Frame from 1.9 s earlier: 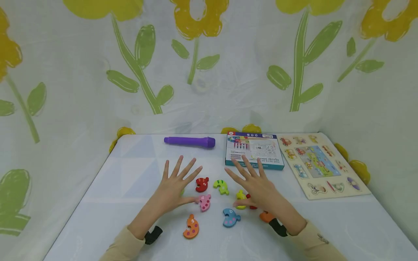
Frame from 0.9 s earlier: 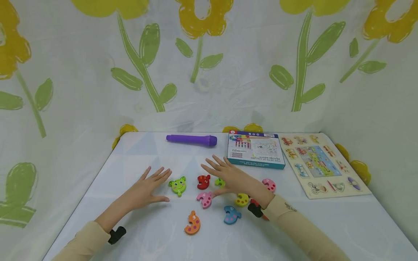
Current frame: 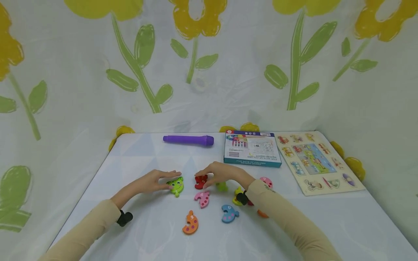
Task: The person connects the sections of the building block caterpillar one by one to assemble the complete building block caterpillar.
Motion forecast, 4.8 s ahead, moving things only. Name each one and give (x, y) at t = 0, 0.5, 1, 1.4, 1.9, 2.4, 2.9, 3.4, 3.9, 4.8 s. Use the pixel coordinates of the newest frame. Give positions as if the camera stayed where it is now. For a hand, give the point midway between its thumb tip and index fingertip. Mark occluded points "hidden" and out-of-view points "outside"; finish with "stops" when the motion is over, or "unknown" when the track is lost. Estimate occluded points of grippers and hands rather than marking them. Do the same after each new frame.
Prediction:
red caterpillar segment number 1: (201, 181) (201, 182) (201, 183) (200, 184) (197, 186) (193, 190) (189, 190) stops
left hand: (175, 182) (177, 184) (172, 186) stops
right hand: (197, 183) (197, 183) (198, 184) (197, 184) (195, 187) (191, 191) (185, 191) (184, 191) (184, 192) (193, 193)

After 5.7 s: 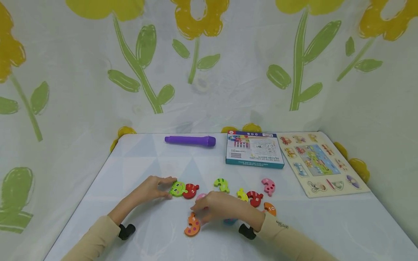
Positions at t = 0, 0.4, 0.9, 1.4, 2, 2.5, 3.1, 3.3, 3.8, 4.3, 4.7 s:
orange spotted caterpillar segment: (192, 227) (192, 227) (191, 227) (194, 218) (203, 202) (205, 188) (202, 184) (202, 184) (200, 185) stops
right hand: (193, 219) (190, 226) (185, 227) (190, 220) (198, 202) (201, 188) (198, 185) stops

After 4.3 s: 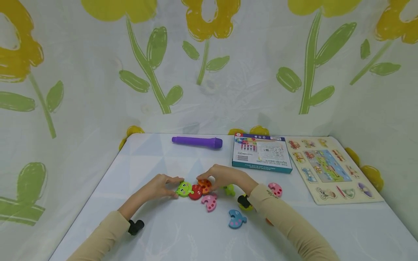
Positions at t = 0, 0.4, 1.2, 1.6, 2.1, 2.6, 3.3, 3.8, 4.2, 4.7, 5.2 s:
green caterpillar head block: (184, 189) (184, 189) (184, 189) (184, 189) (183, 188) (182, 187) (182, 186) (185, 184) (188, 183) stops
orange spotted caterpillar segment: (204, 186) (204, 188) (204, 188) (204, 188) (204, 188) (203, 188) (203, 188) (204, 191) (204, 194) (202, 196) (200, 198)
light pink spotted caterpillar segment: (210, 203) (210, 203) (210, 203) (210, 203) (210, 203) (213, 206) (211, 207) (214, 208) (218, 202) stops
right hand: (201, 187) (201, 187) (208, 191) (211, 200) (211, 205) (213, 208) (208, 209) (211, 208) (213, 203) (214, 201) (214, 199)

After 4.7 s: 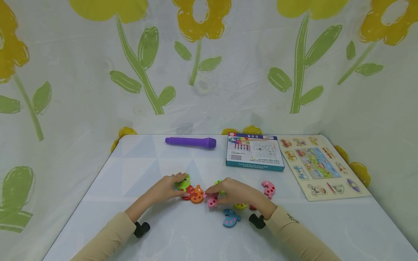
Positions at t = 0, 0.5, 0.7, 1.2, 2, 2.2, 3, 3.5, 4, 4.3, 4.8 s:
orange spotted caterpillar segment: (197, 196) (195, 198) (193, 200) (191, 202) stops
light pink spotted caterpillar segment: (212, 199) (212, 198) (211, 197) (209, 195) (202, 192) stops
right hand: (208, 201) (209, 199) (208, 199) (205, 196) (199, 193) (198, 193) (197, 196) (197, 196) (201, 195) (205, 194) (211, 194)

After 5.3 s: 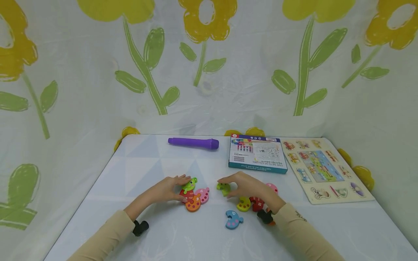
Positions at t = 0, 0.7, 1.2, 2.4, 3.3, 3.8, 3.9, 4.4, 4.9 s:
green striped caterpillar segment: (224, 188) (224, 188) (221, 188) (212, 191) stops
right hand: (221, 192) (222, 191) (219, 190) (210, 194) (212, 195) (220, 200) (222, 202) (229, 212) (230, 222)

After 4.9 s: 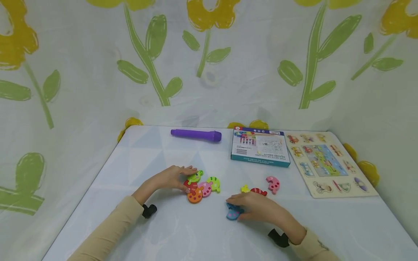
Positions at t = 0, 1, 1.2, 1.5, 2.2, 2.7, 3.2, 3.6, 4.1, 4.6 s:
blue spotted caterpillar segment: (234, 211) (232, 206) (230, 201) (227, 197) (223, 194) (221, 192) stops
right hand: (230, 213) (229, 206) (227, 202) (225, 197) (222, 194) (219, 192) (218, 193) (218, 193) (220, 193) (225, 194)

